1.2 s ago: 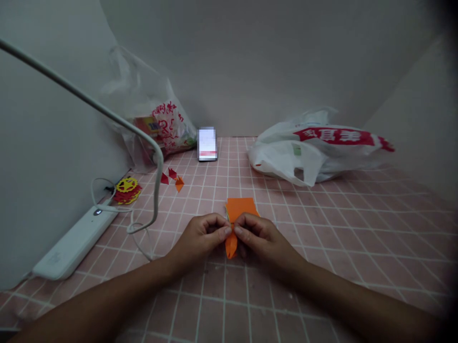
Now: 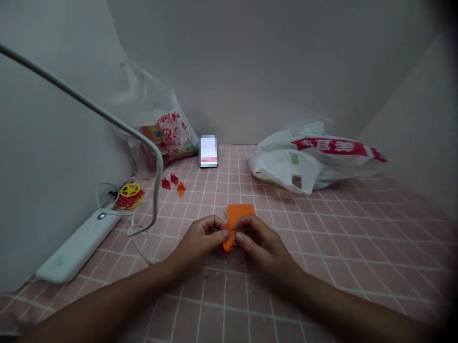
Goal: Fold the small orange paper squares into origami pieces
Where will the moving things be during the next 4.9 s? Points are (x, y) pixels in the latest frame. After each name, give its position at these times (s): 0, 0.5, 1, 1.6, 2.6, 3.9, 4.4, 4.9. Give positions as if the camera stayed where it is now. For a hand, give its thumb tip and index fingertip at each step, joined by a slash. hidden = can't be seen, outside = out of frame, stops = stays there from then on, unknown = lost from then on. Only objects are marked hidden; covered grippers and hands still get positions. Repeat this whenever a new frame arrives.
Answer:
folded orange origami paper: (229, 238) (226, 238) (226, 238) (231, 231) (237, 241) (236, 235) (238, 233) (231, 237)
left hand: (234, 232)/(225, 235) (233, 232)/(225, 234) (233, 233)/(224, 234) (237, 245)/(230, 230) (229, 244)/(236, 248) (230, 239)/(237, 236) (233, 241)/(239, 229) (231, 235)/(233, 227)
right hand: (234, 234)/(235, 236) (231, 246)/(225, 244) (233, 245)/(223, 244) (239, 242)/(235, 246) (244, 245)/(236, 248) (241, 241)/(237, 241) (243, 242)/(239, 249) (243, 234)/(240, 236)

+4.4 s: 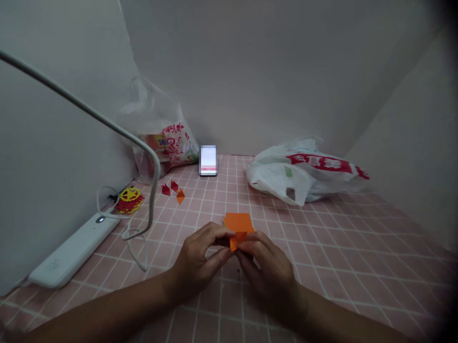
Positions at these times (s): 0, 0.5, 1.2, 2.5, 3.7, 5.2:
left hand: (231, 248)/(237, 236) (229, 242)/(231, 235) (228, 246)/(229, 242) (229, 242)/(221, 237) (234, 240)/(229, 258) (242, 256)/(230, 262)
right hand: (240, 249)/(236, 256) (240, 242)/(237, 243) (235, 246)/(235, 246) (238, 242)/(237, 240) (234, 236)/(239, 250) (237, 233)/(245, 253)

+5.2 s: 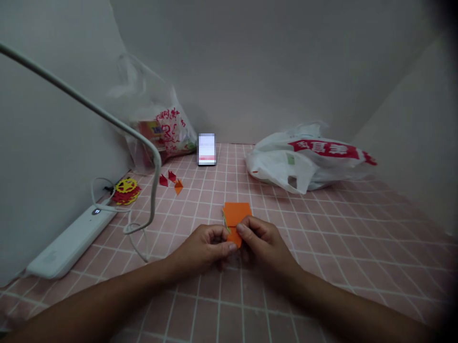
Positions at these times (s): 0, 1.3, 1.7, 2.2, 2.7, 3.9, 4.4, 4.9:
folded orange origami paper: (233, 237) (234, 229) (233, 235) (233, 234) (235, 232) (233, 217) (233, 201) (231, 194)
left hand: (241, 246)/(229, 252) (234, 232)/(227, 237) (236, 234)/(224, 242) (233, 229)/(222, 241) (230, 236)/(234, 235) (239, 222)/(236, 221) (238, 203)/(229, 208) (231, 197)/(226, 198)
right hand: (237, 223)/(244, 242) (234, 223)/(240, 241) (236, 220)/(240, 244) (236, 220)/(241, 243) (236, 220)/(242, 242) (237, 213)/(240, 214) (236, 200)/(240, 201) (235, 195)/(237, 197)

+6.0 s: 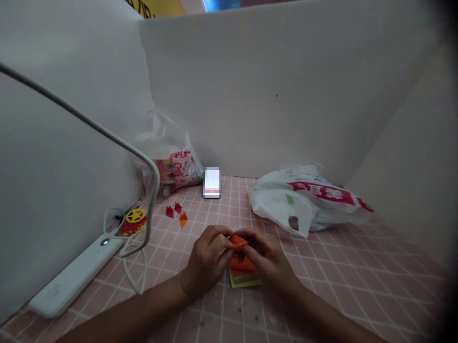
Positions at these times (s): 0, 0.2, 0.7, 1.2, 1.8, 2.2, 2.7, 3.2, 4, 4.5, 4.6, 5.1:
left hand: (230, 246)/(234, 250) (231, 247)/(233, 250) (233, 246)/(231, 250) (237, 249)/(234, 252) (235, 247)/(233, 250) (234, 247)/(233, 252) (238, 250)/(235, 250) (237, 249)/(235, 251) (234, 246)/(234, 248) (237, 251)/(236, 251) (236, 249)/(236, 252) (233, 253)/(234, 246)
right hand: (241, 245)/(236, 237) (245, 242)/(235, 237) (239, 248)/(238, 241) (241, 245)/(242, 246) (239, 246)/(239, 249) (239, 247)/(239, 249) (239, 250)/(239, 252) (238, 249)/(237, 251) (240, 251)/(239, 252) (242, 244)/(241, 248) stops

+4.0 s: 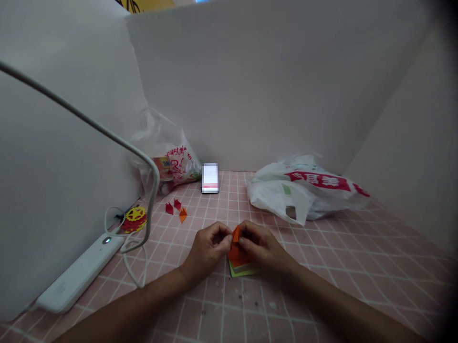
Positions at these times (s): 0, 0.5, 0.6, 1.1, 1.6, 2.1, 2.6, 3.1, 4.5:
right hand: (237, 241)/(237, 243) (239, 234)/(239, 238) (240, 232)/(237, 237) (238, 239)/(236, 238) (237, 239)/(236, 239) (238, 233)/(239, 236) (239, 232)/(239, 234) (240, 232)/(240, 232) (234, 236)/(237, 239)

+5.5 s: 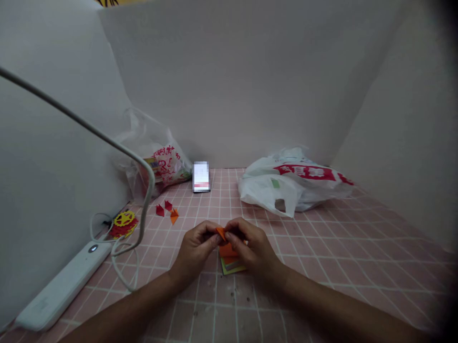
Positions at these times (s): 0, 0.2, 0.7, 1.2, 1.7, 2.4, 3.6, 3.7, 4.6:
folded orange origami paper: (221, 233) (220, 232) (221, 233) (214, 226) (213, 224) (209, 221) (225, 239) (225, 238) (223, 234)
left hand: (223, 235)/(223, 235) (222, 235)/(220, 235) (220, 236)/(221, 237) (217, 229)/(215, 228) (216, 228)/(214, 225) (213, 223)/(212, 223) (225, 240)/(228, 245) (226, 240)/(228, 245) (220, 236)/(224, 241)
right hand: (227, 235)/(225, 238) (225, 236)/(226, 236) (224, 239)/(223, 244) (227, 246)/(211, 231) (227, 247)/(211, 226) (230, 247)/(212, 223) (232, 233)/(229, 238) (231, 234)/(228, 240) (229, 235)/(227, 243)

